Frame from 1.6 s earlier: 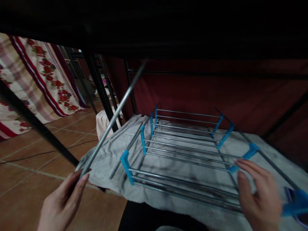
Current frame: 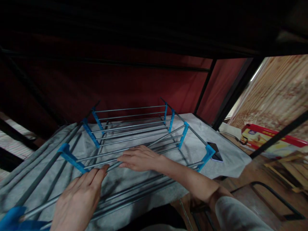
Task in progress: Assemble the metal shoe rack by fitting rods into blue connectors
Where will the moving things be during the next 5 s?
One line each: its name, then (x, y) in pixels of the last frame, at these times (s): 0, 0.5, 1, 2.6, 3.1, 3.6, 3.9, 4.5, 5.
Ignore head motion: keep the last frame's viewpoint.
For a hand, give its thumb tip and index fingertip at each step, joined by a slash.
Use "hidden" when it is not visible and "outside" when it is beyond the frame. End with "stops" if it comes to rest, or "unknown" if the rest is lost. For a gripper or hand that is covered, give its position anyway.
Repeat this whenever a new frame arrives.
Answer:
silver metal rod: (125, 160) (128, 159) (131, 154) (143, 141) (143, 141) (145, 139) stops
left hand: (95, 184)/(107, 169) (96, 180)/(107, 167) (101, 172)/(110, 159) (115, 151)/(125, 144) (120, 150)/(126, 141) (24, 158)/(36, 155) (66, 147)/(74, 148) (69, 146)/(77, 145) (68, 146)/(77, 145)
right hand: (119, 169)/(120, 163) (122, 166)/(123, 162) (128, 161)/(123, 155) (73, 161)/(77, 157) (76, 157)/(78, 158) stops

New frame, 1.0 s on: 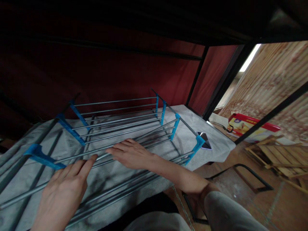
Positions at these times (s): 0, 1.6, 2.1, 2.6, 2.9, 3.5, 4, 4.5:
silver metal rod: (118, 151) (132, 136) stops
left hand: (84, 173)/(94, 158) (101, 149)/(112, 140) (107, 147)/(113, 137) outside (35, 149)/(48, 149) (40, 148)/(52, 146) stops
right hand: (115, 159)/(108, 153) (49, 164)/(54, 159) (51, 159)/(55, 160) (52, 159)/(54, 162) (50, 159)/(51, 160) stops

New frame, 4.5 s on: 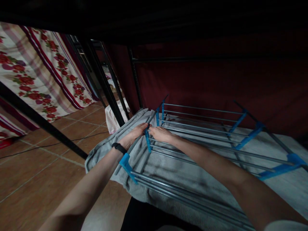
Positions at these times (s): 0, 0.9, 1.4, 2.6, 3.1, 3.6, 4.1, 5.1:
left hand: (149, 124)/(152, 125) (143, 126)/(146, 126) (140, 142)/(147, 139) (126, 145)/(129, 142) (132, 151)/(133, 143) (132, 149)/(133, 141) stops
right hand: (150, 133)/(150, 133) (151, 132)/(150, 132) (153, 134)/(154, 132) (160, 136)/(161, 136) stops

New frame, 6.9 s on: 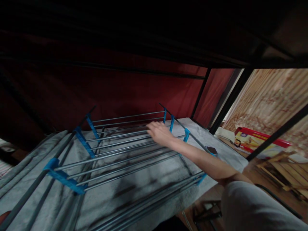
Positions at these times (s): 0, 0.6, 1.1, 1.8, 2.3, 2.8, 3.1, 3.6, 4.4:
metal shoe rack with blue connectors: (137, 154) (138, 155) (139, 162) (139, 156) (139, 150) (140, 151) (140, 151) (141, 152) (140, 160)
right hand: (148, 130)/(147, 128) (188, 135)/(186, 133) (186, 137)/(183, 128) (185, 132)/(184, 133) (185, 130)/(183, 132) (185, 131)/(183, 134) (185, 131)/(183, 134) (185, 131)/(181, 133) (184, 135)/(183, 133)

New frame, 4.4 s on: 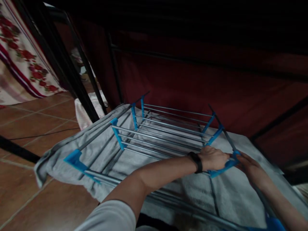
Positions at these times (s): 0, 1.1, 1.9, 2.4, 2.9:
silver metal rod: (168, 142) (173, 144) (178, 144) stops
left hand: (229, 163)/(229, 159) (221, 161)/(221, 156) (121, 118)/(124, 124) stops
right hand: (234, 156)/(233, 152) (236, 155)/(238, 148) (136, 135)/(134, 133) stops

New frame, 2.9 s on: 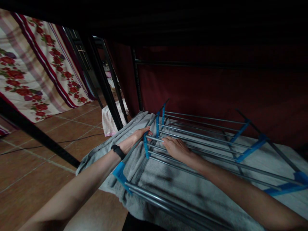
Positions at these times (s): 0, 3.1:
metal shoe rack with blue connectors: (200, 162) (197, 149)
silver metal rod: (209, 157) (197, 150)
left hand: (151, 126)/(152, 134) (139, 155)/(138, 155)
right hand: (163, 144)/(162, 145) (197, 137)/(199, 139)

